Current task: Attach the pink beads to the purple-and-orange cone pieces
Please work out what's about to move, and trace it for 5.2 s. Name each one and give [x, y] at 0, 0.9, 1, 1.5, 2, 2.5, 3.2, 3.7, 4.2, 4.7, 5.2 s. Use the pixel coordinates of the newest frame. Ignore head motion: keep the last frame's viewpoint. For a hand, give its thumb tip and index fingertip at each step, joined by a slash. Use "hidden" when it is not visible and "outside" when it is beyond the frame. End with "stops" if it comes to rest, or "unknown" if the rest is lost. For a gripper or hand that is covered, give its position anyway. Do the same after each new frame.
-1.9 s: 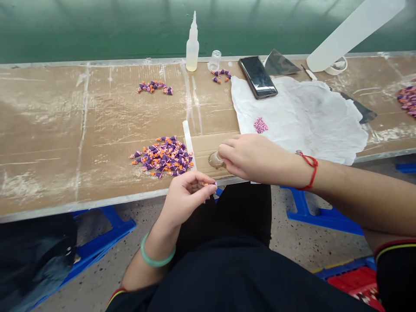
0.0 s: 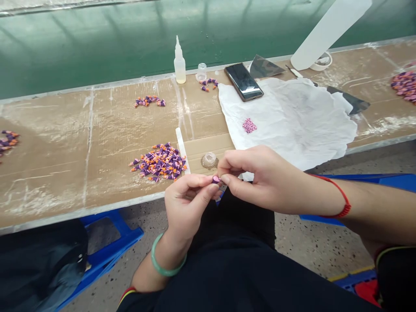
purple-and-orange cone piece: [216, 180] [214, 174] [190, 168] hidden hidden hidden hidden hidden hidden hidden hidden
purple-and-orange cone piece: hidden hidden hidden hidden hidden [191, 129] [216, 171] [239, 178] [261, 165] [263, 170] [261, 174]
left hand: [221, 184]/[213, 182] [207, 174]/[213, 174] [188, 167]/[192, 169] [156, 110]/[158, 108] [160, 105]/[161, 106] [194, 133]/[185, 130] [217, 170]/[213, 170] [245, 180]/[239, 180] [267, 161]/[261, 169] [268, 166]/[263, 174] [261, 170]/[260, 180]
right hand: [224, 179]/[231, 187] [245, 161]/[236, 164] [251, 152]/[242, 157] [258, 141]/[250, 148] [273, 138]/[265, 141] [259, 136]/[255, 138] [248, 136]/[247, 139] [257, 137]/[256, 142] [268, 157]/[273, 167] [273, 162]/[271, 172] [271, 171]/[272, 178]

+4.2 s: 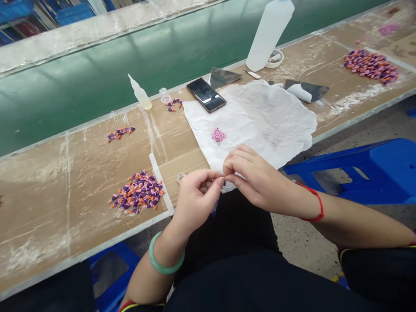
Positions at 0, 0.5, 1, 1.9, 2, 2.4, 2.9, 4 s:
purple-and-orange cone piece: [223, 182] [223, 188] [221, 194] [194, 196] [185, 196] [185, 209] [182, 209] [170, 212]
left hand: [227, 178]/[225, 186] [226, 184]/[224, 192] [220, 190]/[222, 199] [193, 191]/[195, 197] [184, 193]/[185, 190] [187, 211]/[186, 213] [186, 210]/[185, 212] [173, 217]/[170, 216]
right hand: [227, 174]/[231, 184] [229, 180]/[231, 189] [229, 189]/[231, 196] [209, 190]/[211, 196] [206, 186]/[209, 191] [190, 179]/[195, 183] [189, 181]/[192, 184] [180, 207]/[183, 214]

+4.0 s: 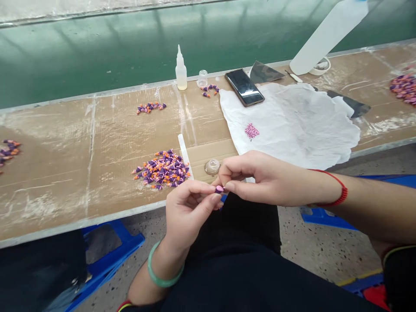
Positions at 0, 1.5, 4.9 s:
left hand: [224, 194]/[217, 193] [177, 171]/[175, 170] [135, 158]/[133, 158]
right hand: [226, 187]/[228, 195] [264, 148]/[257, 150] [251, 138]/[250, 141]

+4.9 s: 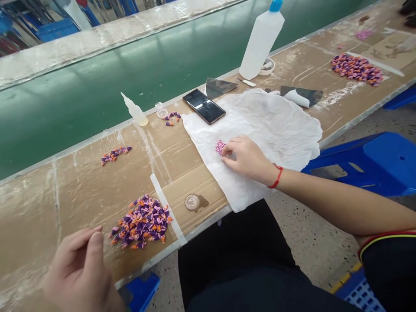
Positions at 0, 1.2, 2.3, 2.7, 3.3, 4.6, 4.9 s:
tiny pink bead: hidden hidden hidden hidden [223, 218] hidden [224, 191]
left hand: [102, 230]/[100, 230] [220, 225]/[227, 219] [231, 232]/[239, 249] [231, 238]/[234, 255] [147, 212]/[151, 220] [104, 185]/[103, 186] [114, 183]/[113, 183]
right hand: [225, 156]/[225, 160] [220, 216]/[226, 225] [242, 228]/[241, 231] [247, 235]/[253, 249] [227, 214]/[236, 226] unknown

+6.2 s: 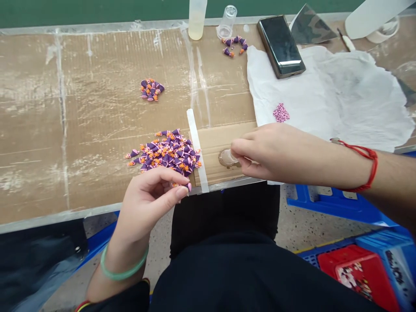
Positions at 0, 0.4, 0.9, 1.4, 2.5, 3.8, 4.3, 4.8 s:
purple-and-orange cone piece: [187, 186] [200, 187] [248, 200] [255, 202] [253, 189] hidden hidden hidden
tiny pink bead: hidden [244, 165] [258, 193] [263, 199] [260, 188] hidden hidden hidden
left hand: [191, 188]/[187, 186] [205, 192]/[199, 189] [254, 208]/[245, 203] [260, 211]/[252, 206] [252, 194]/[264, 191] [148, 115]/[149, 113] [138, 96]/[138, 99] [145, 98]/[140, 98]
right hand: [241, 160]/[250, 162] [246, 167]/[258, 174] [254, 195]/[272, 206] [263, 198]/[272, 212] [276, 184]/[272, 192] [285, 124]/[281, 130] [280, 127]/[276, 133] [283, 127]/[280, 133]

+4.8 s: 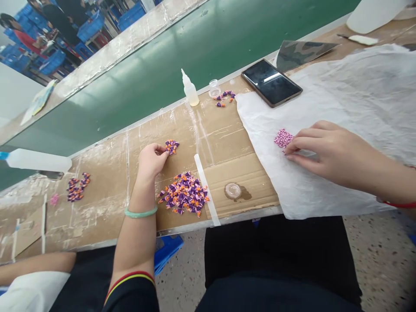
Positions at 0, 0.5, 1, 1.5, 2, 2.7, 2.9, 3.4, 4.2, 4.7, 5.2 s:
purple-and-orange cone piece: hidden [161, 155] [190, 208] [208, 212] hidden hidden hidden hidden outside outside hidden
left hand: [168, 152]/[166, 153] [166, 157]/[165, 156] [190, 185]/[187, 188] [207, 212]/[203, 208] [246, 214]/[249, 214] [320, 263]/[298, 243] [348, 288]/[299, 249] [324, 280]/[305, 268] outside/[342, 304] unknown
right hand: [287, 153]/[289, 159] [292, 152]/[296, 154] [308, 147]/[307, 152] [286, 153]/[286, 155] [283, 170]/[289, 177] [324, 241]/[305, 260] [325, 256]/[327, 282] [336, 295]/[316, 274] [374, 297]/outside outside unknown

